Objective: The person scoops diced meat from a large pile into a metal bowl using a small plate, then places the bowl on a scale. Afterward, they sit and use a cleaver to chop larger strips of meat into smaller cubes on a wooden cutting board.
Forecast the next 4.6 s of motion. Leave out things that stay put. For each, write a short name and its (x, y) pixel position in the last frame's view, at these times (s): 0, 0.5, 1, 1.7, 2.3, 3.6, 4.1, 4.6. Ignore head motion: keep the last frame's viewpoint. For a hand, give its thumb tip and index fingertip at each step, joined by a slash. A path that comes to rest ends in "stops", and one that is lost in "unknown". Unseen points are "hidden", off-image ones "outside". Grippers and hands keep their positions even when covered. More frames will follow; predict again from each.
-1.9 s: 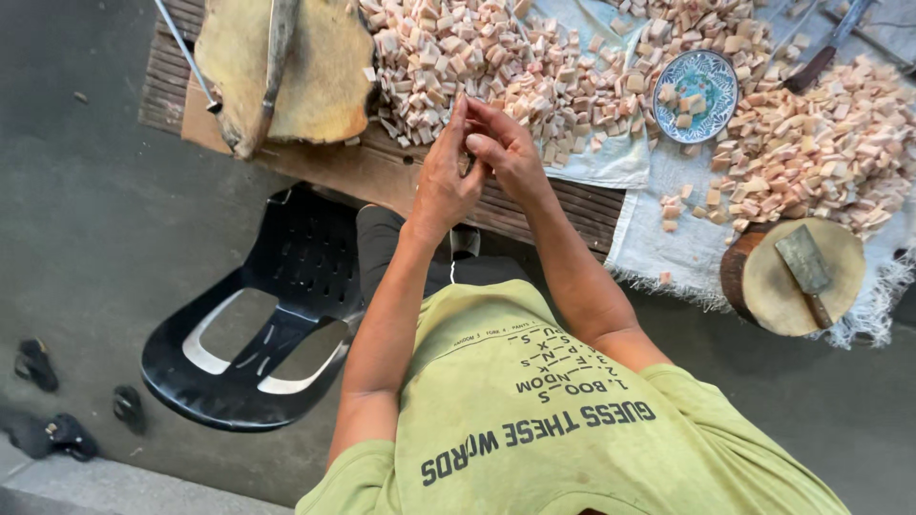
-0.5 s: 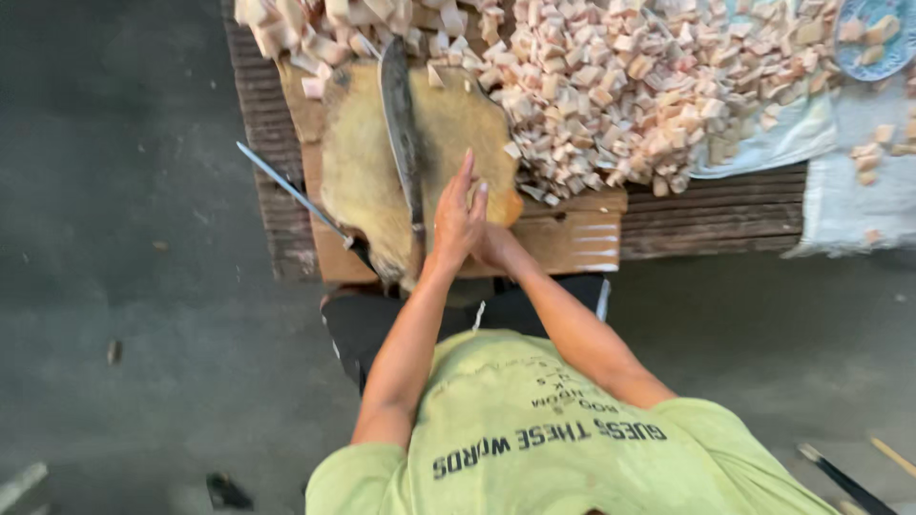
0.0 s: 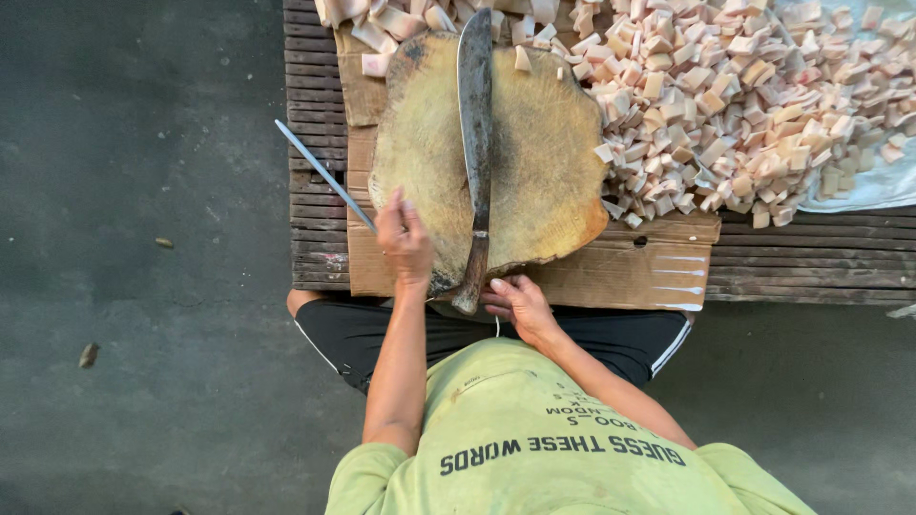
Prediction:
long cleaver knife: (477, 160) (498, 193) (528, 201) (680, 198) (583, 225) (874, 259) (470, 235) outside
honing steel with black handle: (338, 187) (338, 187) (348, 211) (497, 243) (587, 228) (721, 308) (628, 230) (748, 306)
left hand: (406, 202)/(400, 187) (400, 230)/(364, 230) (405, 252)/(366, 259) (455, 349)/(461, 335) (494, 297)/(496, 285) (557, 333)/(556, 321) (516, 301)/(514, 298) (595, 323)/(587, 309)
right hand: (497, 285)/(497, 284) (505, 300)/(490, 293) (555, 306)/(542, 283) (602, 316)/(612, 310) (581, 337)/(585, 335) (749, 275)/(745, 289) (577, 294)/(593, 284) (795, 264)/(796, 284)

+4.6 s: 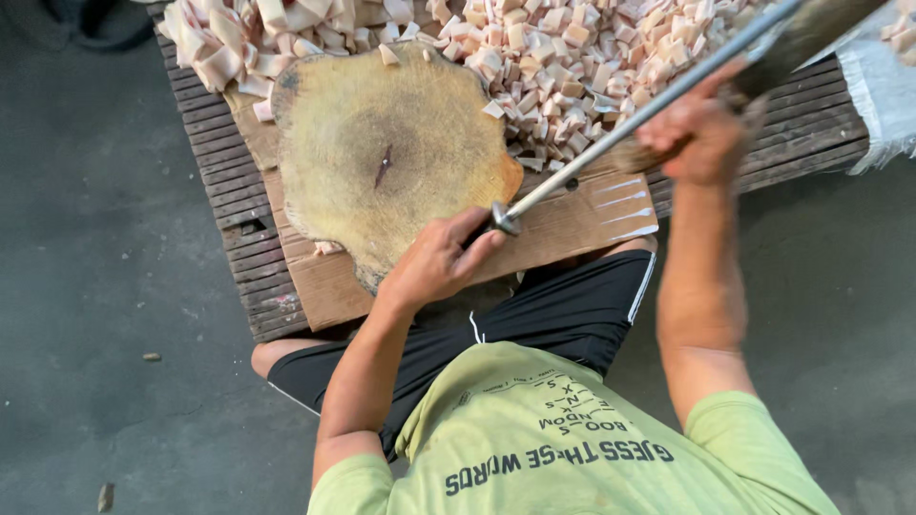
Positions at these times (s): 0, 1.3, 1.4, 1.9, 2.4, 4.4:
long cleaver knife: (794, 50) (485, 184) (476, 203) (717, 82) (509, 156) (553, 38)
honing steel with black handle: (608, 142) (479, 116) (471, 133) (507, 167) (467, 136) (294, 64)
left hand: (497, 233)/(493, 226) (433, 210)/(437, 208) (431, 223)/(431, 223) (430, 269)/(431, 260) (433, 203)/(435, 201) (304, 97)/(272, 71)
right hand: (678, 110)/(687, 128) (528, 287)/(536, 288) (531, 288)/(541, 288) (677, 169)/(683, 170) (547, 257)/(549, 253) outside

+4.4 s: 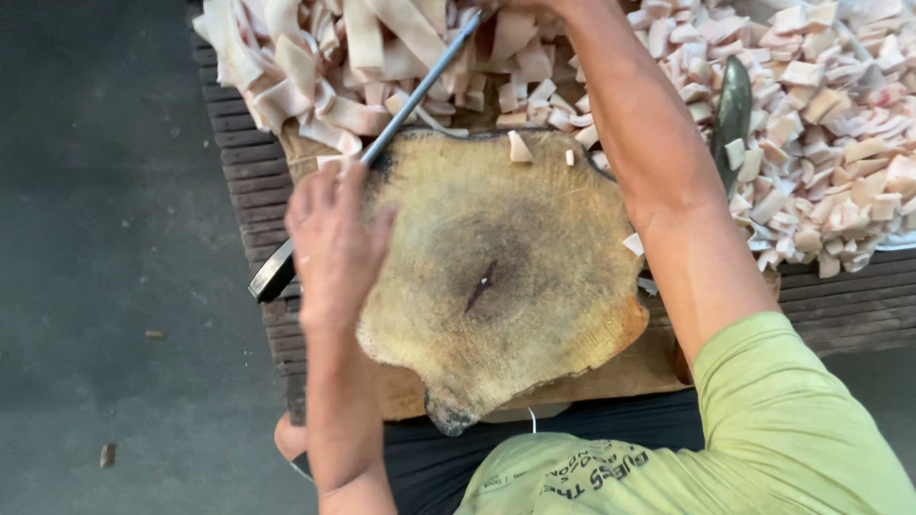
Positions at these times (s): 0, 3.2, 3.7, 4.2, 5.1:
long cleaver knife: (730, 129) (730, 129) (730, 129) (694, 229) (664, 324)
honing steel with black handle: (378, 146) (314, 191) stops
handful of long pork strips: hidden hidden (524, 116) (465, 208) (465, 208)
wide white pork strip: hidden (454, 348) (472, 382) (528, 401) (592, 383)
left hand: (393, 214)/(355, 174) (439, 349)/(435, 335) (462, 400)/(459, 352) (518, 398)/(522, 353) (552, 361)/(555, 331)

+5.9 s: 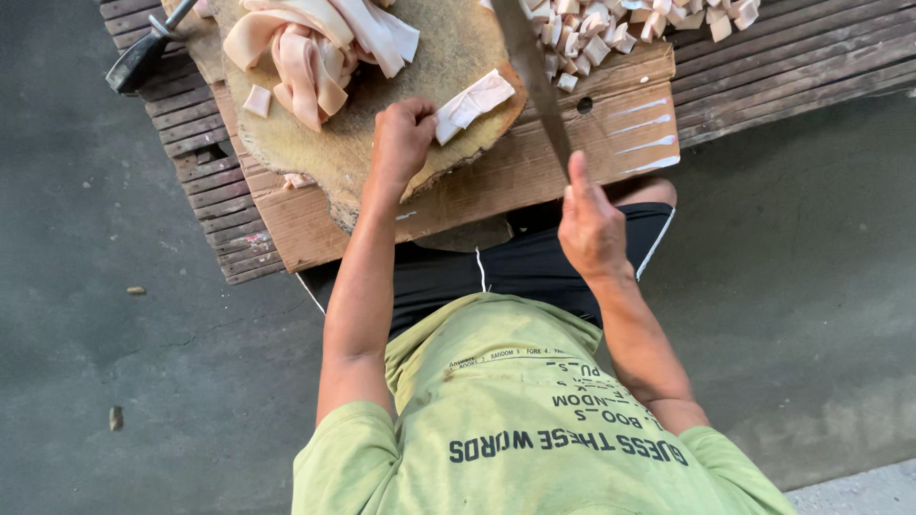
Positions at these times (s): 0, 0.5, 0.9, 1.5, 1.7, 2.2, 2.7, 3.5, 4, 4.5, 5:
long cleaver knife: (542, 93) (549, 99) (514, 97) (513, 104) (582, 90) (550, 96) (523, 107) (588, 99) (565, 107) (536, 90) (552, 90)
left hand: (433, 118)/(433, 113) (440, 117)/(442, 108) (447, 109)/(449, 101) (454, 110)/(457, 100) (457, 111)/(460, 104) (458, 111)/(460, 105) (345, 72)/(323, 19) (295, 52)/(233, 14) (459, 133)/(461, 103) (467, 136)/(458, 91) (470, 140)/(453, 89)
right hand: (568, 193)/(582, 154) (581, 194)/(589, 153) (563, 193)/(566, 154) (559, 202)/(562, 162) (592, 202)/(613, 167) (580, 210)/(595, 177) (561, 222)/(570, 181) (600, 197)/(616, 158) (585, 212)/(599, 172) (571, 205)/(585, 171) (572, 202)/(587, 168)

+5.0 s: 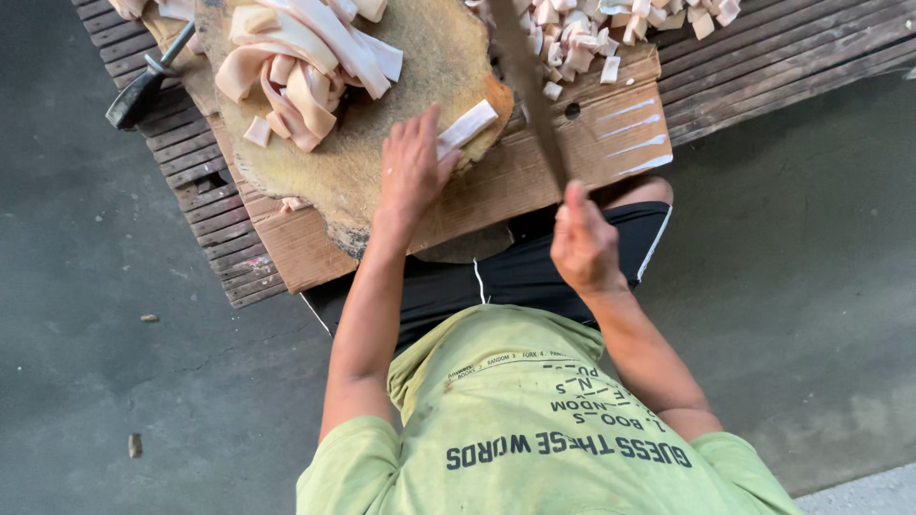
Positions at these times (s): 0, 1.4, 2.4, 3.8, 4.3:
long cleaver knife: (532, 100) (509, 113) (519, 118) (535, 114) (546, 102)
pale pink pork strip: hidden hidden (308, 101) (445, 122) (466, 134)
left hand: (456, 155)/(435, 107) (456, 150)/(442, 118) (330, 118)/(288, 98) (437, 120)/(440, 123) (442, 139)/(452, 136)
right hand: (560, 209)/(570, 175) (557, 216)/(561, 179) (570, 218)/(574, 180) (570, 219)/(578, 178) (579, 208)/(590, 168)

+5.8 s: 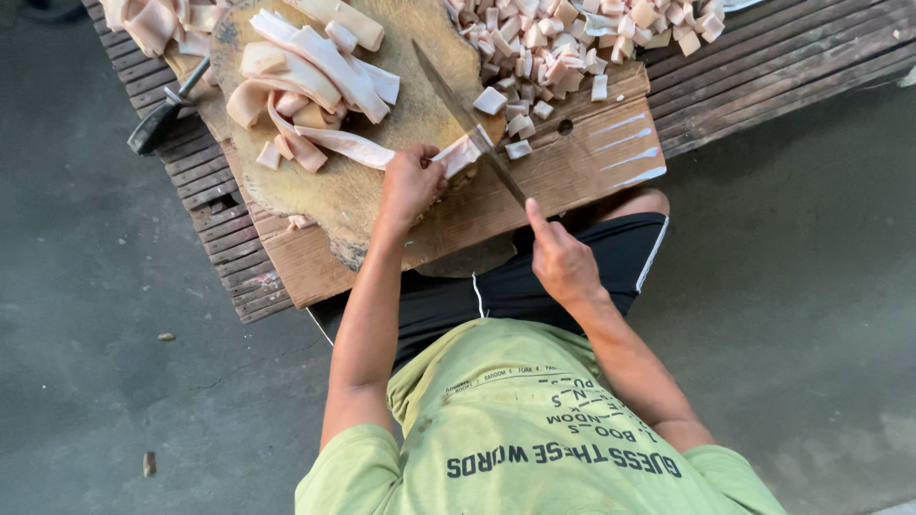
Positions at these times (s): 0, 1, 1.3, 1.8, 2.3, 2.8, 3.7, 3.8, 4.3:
long cleaver knife: (484, 147) (489, 130) (498, 138) (531, 118) (584, 100) (531, 104) (474, 140) (499, 116) (484, 142)
long white pork strip: (351, 146) (351, 146) (368, 156) (417, 144) (467, 150) (453, 154) (445, 154) (457, 147) (462, 160)
left hand: (445, 163)/(444, 159) (424, 167)/(414, 151) (348, 161)/(359, 130) (414, 162)/(406, 162) (462, 148)/(454, 132) (442, 165)/(436, 157) (425, 162)/(420, 150) (431, 157)/(426, 151) (448, 159)/(447, 156)
right hand: (541, 235)/(538, 198) (543, 241)/(548, 208) (546, 244)/(549, 208) (568, 222)/(573, 187) (592, 225)/(612, 192) (562, 218)/(572, 182) (534, 228)/(530, 190) (549, 222)/(550, 186) (542, 238)/(539, 201)

